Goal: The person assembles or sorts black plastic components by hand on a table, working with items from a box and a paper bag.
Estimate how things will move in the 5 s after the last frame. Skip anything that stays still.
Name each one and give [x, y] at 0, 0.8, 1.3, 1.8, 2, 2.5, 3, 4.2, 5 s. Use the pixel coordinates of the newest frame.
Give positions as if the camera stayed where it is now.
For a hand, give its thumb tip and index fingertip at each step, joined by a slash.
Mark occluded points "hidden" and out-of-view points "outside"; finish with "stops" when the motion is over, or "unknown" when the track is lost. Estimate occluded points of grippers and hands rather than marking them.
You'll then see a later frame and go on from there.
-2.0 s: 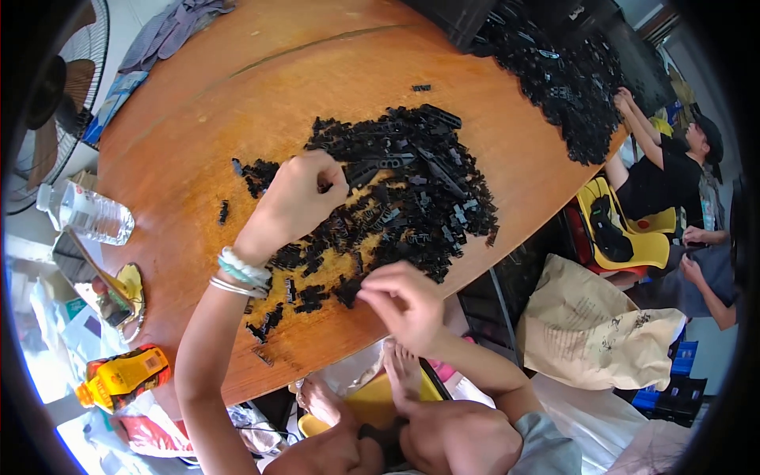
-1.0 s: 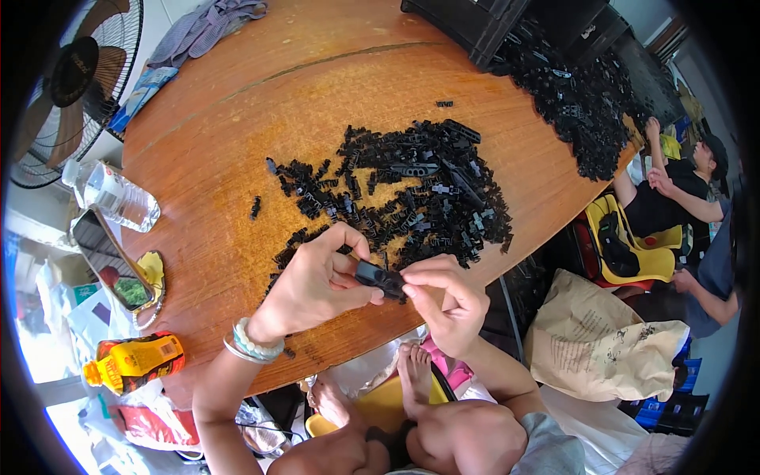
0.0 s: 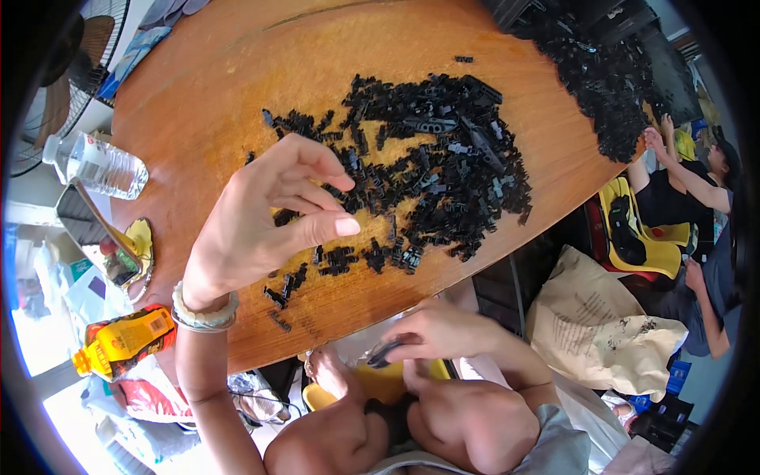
black oblong plastic housing: [483, 145] [493, 158] [431, 163] [415, 207] [407, 202] [407, 202] [444, 261] hidden hidden
black oblong plastic housing with holes: [430, 123] [430, 123] [430, 123] [430, 123] [430, 123] [430, 123] [430, 123] [406, 162] [400, 189]
small black plastic clip: hidden hidden [455, 187] [429, 205] [426, 211] hidden hidden hidden hidden
small black plastic clip: hidden hidden hidden hidden hidden hidden hidden [485, 177] [428, 193]
left hand: [355, 229]/[333, 175] [474, 145]/[478, 140] [420, 150]/[421, 143] [408, 236]/[410, 187] [409, 232]/[396, 190] [408, 213]/[406, 188] [429, 234]/[431, 183] [404, 160]/[399, 153] [411, 211]/[413, 174]
right hand: [394, 356]/[392, 341] [442, 216]/[448, 205] [464, 194]/[469, 184] [433, 213]/[442, 203] [432, 219]/[440, 208] [424, 220]/[438, 187] [441, 277]/[436, 256] [485, 187]/[494, 168] [441, 207]/[443, 193]

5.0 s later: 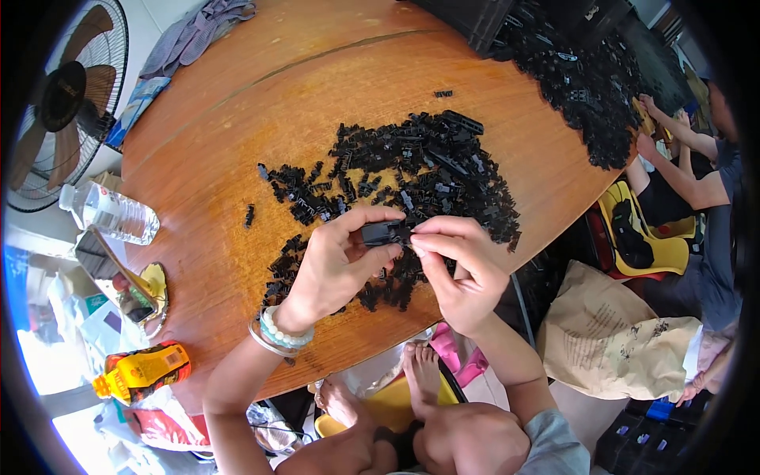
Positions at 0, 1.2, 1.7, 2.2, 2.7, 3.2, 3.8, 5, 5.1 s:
black oblong plastic housing: [449, 164] [449, 164] [434, 165] [419, 166] [373, 216] [375, 230] [410, 375] hidden hidden
small black plastic clip: hidden hidden hidden [475, 163] [442, 186] [394, 229] hidden hidden hidden
left hand: [395, 252]/[396, 217] [360, 223]/[354, 191] [439, 163]/[442, 158] [398, 174]/[402, 167] [370, 228]/[364, 199] [385, 239]/[380, 218] [358, 222]/[347, 172] [458, 168]/[463, 165] [459, 168]/[464, 165]
right hand: [421, 246]/[419, 234] [398, 371]/[403, 361] [464, 294]/[464, 282] [481, 172]/[485, 165] [452, 189]/[448, 174] [406, 231]/[408, 219] [417, 366]/[412, 353] [413, 268]/[416, 260] [411, 268]/[414, 261]

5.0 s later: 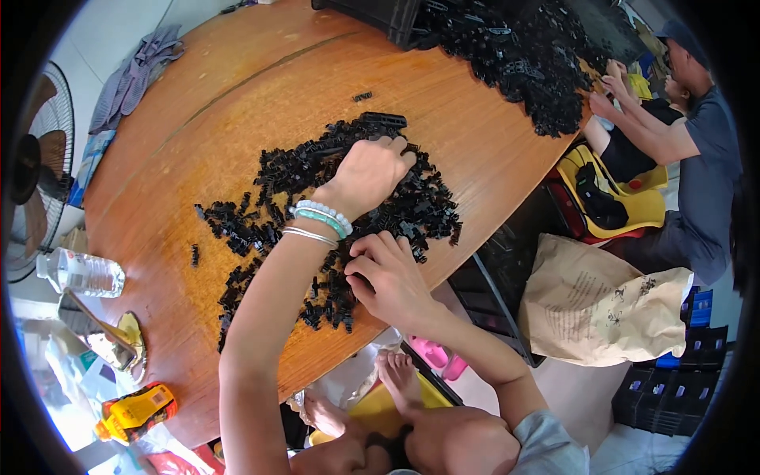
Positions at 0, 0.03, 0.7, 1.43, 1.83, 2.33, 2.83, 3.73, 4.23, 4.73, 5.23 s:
black oblong plastic housing: hidden hidden [304, 198] [327, 241] [305, 261] [296, 262] [299, 255] hidden hidden hidden hidden
black oblong plastic housing: [384, 120] [384, 120] [384, 120] [384, 120] [384, 120] [384, 120] [384, 120] [384, 120] [391, 129] [335, 138] [305, 227]
small black plastic clip: hidden hidden [360, 243] [348, 233] [325, 247] [322, 254] hidden hidden hidden hidden hidden
small black plastic clip: hidden hidden hidden hidden hidden hidden hidden hidden hidden [386, 160] [347, 204]
left hand: [388, 170]/[393, 166] [388, 169]/[393, 165] [303, 210]/[293, 188] [318, 259]/[306, 231] [317, 274]/[289, 241] [313, 270]/[287, 249] [304, 263]/[288, 248] [306, 173]/[305, 169] [371, 115]/[366, 115] [322, 153]/[314, 136] [298, 244]/[293, 220]
right hand: [355, 279]/[355, 272] [353, 279]/[353, 272] [366, 240]/[369, 234] [357, 228]/[350, 222] [338, 243]/[331, 239] [330, 248]/[331, 240] [326, 255]/[329, 243] [364, 270]/[355, 262] [416, 150]/[411, 139] [380, 164]/[381, 154] [355, 210]/[348, 197]

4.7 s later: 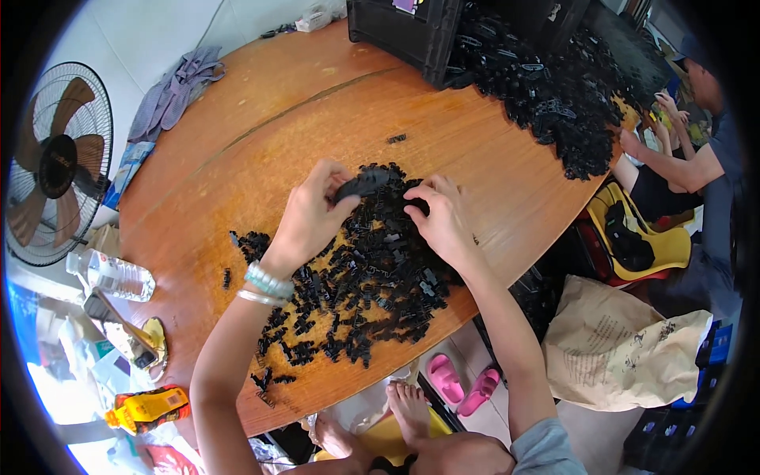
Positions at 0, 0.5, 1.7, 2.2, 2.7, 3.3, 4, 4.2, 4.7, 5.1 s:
black oblong plastic housing: [365, 184] [328, 269] [349, 391] hidden hidden hidden hidden hidden hidden hidden
black oblong plastic housing: hidden hidden hidden hidden hidden [361, 192] [356, 277] [349, 280] [378, 324] [362, 348]
small black plastic clip: [414, 204] [371, 249] hidden hidden hidden hidden hidden hidden hidden hidden
small black plastic clip: hidden hidden hidden hidden [318, 344] [424, 286] [408, 281] [401, 290] [402, 320] [385, 340]
left hand: [352, 196]/[345, 179] [323, 282]/[321, 259] [295, 303]/[282, 252] [288, 270]/[288, 254] [293, 243]/[294, 235] [346, 194]/[346, 181] [334, 288]/[331, 276] [340, 306]/[336, 283] [357, 343]/[362, 319] [355, 356]/[344, 309]
right hand: [409, 207]/[410, 198] [378, 256]/[373, 242] [372, 393]/[353, 373] [330, 356]/[323, 349] [329, 346]/[328, 339] [436, 287]/[427, 273] [415, 285]/[411, 273] [413, 291]/[412, 279] [413, 322]/[409, 312] [399, 339]/[390, 326]

